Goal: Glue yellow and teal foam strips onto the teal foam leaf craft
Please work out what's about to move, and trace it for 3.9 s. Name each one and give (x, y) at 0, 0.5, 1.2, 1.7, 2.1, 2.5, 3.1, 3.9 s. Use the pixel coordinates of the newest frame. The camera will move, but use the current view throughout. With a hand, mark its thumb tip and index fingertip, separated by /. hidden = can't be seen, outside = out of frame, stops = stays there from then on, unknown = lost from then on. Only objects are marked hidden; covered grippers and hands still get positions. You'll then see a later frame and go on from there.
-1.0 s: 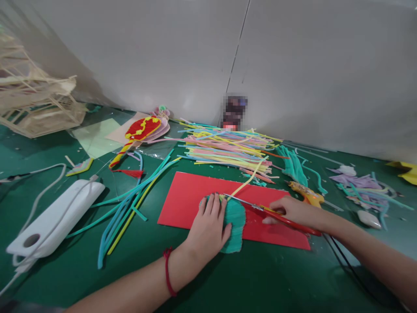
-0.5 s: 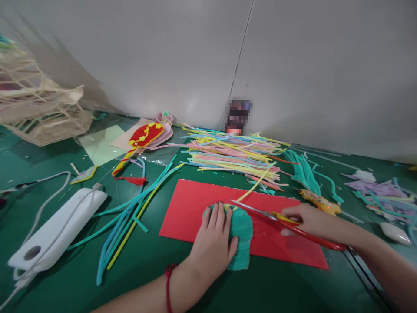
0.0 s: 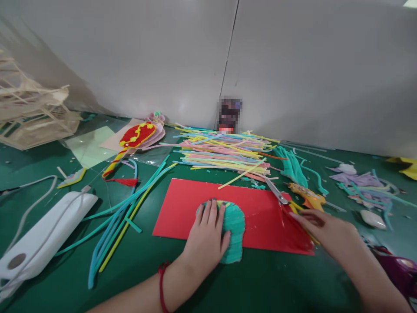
scissors with red and yellow handles: (283, 208) (293, 204) stops
yellow hot glue gun: (310, 197) (310, 197) (310, 197) (310, 197) (310, 197) (310, 197) (310, 197) (346, 193)
teal leaf craft: (230, 230) (229, 231) (227, 229) (225, 229) (224, 230) (221, 224) (228, 231) (228, 229)

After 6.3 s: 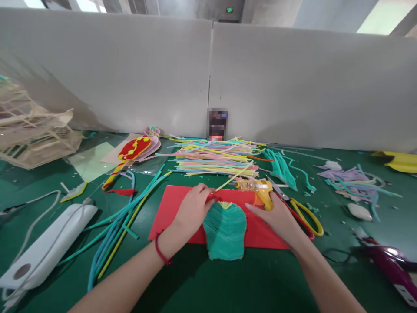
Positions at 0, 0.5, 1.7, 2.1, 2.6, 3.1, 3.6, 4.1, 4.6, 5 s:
yellow hot glue gun: (259, 189) (257, 194) (263, 195) (256, 198) (255, 198) (256, 199) (258, 197) (259, 197) (257, 195) (261, 192)
short V-shaped yellow strip: (225, 205) (225, 205) (225, 204) (216, 192) stops
left hand: (213, 199)/(216, 194) (216, 202)/(218, 202) (216, 200)/(216, 203) (208, 191)/(208, 193) (214, 200)/(213, 203) (218, 204)/(216, 203) (217, 205)/(217, 204) (218, 206)/(217, 204) (213, 197)/(216, 198) (218, 215)/(215, 208)
right hand: (248, 203)/(258, 199) (249, 206)/(261, 203) (261, 206)/(268, 199) (258, 212)/(260, 204) (258, 212)/(259, 206) (259, 212)/(259, 204) (262, 211)/(263, 203) (262, 210)/(264, 202) (258, 207)/(261, 199) (259, 205)/(265, 199)

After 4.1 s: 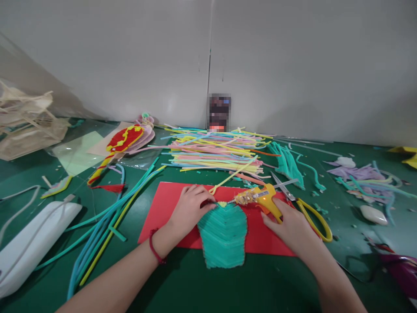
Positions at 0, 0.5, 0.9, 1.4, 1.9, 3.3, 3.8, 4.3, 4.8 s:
yellow hot glue gun: (261, 197) (260, 195) (265, 193) (266, 192) (249, 195) (256, 194) (258, 193) (283, 185) (265, 190)
teal leaf craft: (223, 234) (223, 234) (223, 237) (222, 204) (227, 206) (229, 206) (229, 206) (230, 205) (229, 212)
left hand: (216, 205)/(215, 203) (210, 196)/(213, 197) (215, 216)/(212, 209) (214, 199)/(215, 194) (220, 211)/(224, 198) (221, 212)/(226, 199) (221, 212)/(226, 199) (217, 205)/(223, 196) (217, 203)/(222, 196)
right hand: (265, 211)/(266, 201) (261, 209)/(264, 200) (262, 207)/(269, 200) (258, 206)/(267, 204) (246, 210)/(252, 203) (253, 208)/(259, 200) (254, 208)/(261, 199) (268, 197)/(280, 202) (256, 204)/(266, 207)

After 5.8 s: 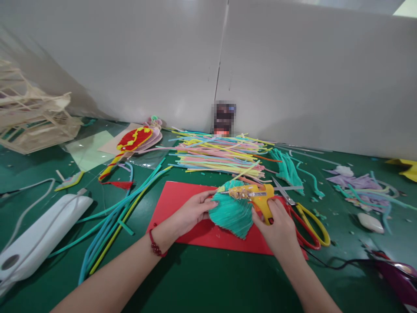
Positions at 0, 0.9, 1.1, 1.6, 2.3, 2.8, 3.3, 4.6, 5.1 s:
yellow hot glue gun: (258, 194) (259, 194) (259, 194) (260, 195) (266, 194) (303, 186) (301, 189) (299, 195) (299, 195)
teal leaf craft: (232, 210) (232, 211) (232, 211) (232, 211) (233, 211) (218, 261) (220, 238) stops
short V-shaped yellow strip: hidden hidden hidden hidden hidden (216, 193) (216, 193) (220, 204) (221, 211)
left hand: (221, 203)/(223, 193) (220, 203)/(223, 193) (220, 203)/(223, 194) (220, 202)/(223, 194) (220, 203)/(223, 196) (222, 219)/(230, 205) (210, 212)/(218, 200) (212, 198)/(212, 200) (216, 207)/(214, 210)
right hand: (256, 207)/(259, 199) (257, 207)/(260, 201) (257, 207)/(260, 199) (258, 208)/(261, 200) (262, 207)/(267, 199) (291, 190)/(298, 203) (299, 194)/(297, 199) (232, 195)/(230, 197) (227, 209)/(227, 209)

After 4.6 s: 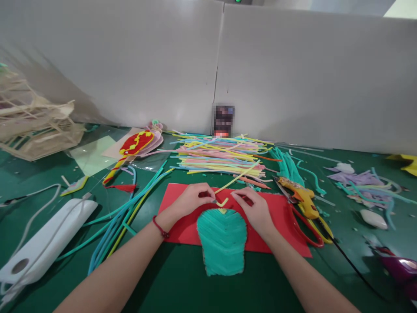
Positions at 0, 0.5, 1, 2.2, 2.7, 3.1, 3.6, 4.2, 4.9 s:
short V-shaped yellow strip: (222, 203) (223, 211) stops
left hand: (214, 198)/(214, 201) (218, 207)/(217, 210) (219, 209)/(218, 211) (218, 198)/(222, 199) (233, 239)/(225, 219) (234, 242)/(225, 218) (233, 243)/(225, 218) unknown
right hand: (233, 195)/(232, 196) (229, 209)/(229, 209) (230, 208)/(230, 212) (230, 207)/(229, 208) stops

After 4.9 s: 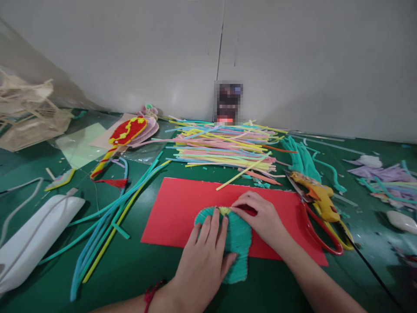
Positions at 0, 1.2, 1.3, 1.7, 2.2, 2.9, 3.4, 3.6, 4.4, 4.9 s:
left hand: (236, 249)/(227, 219) (238, 250)/(236, 222) (237, 250)/(237, 222) (239, 253)/(240, 230) (245, 262)/(240, 242) (240, 257)/(233, 227) (240, 256)/(233, 226) (240, 255)/(232, 226) (239, 253)/(229, 221) (237, 250)/(225, 217)

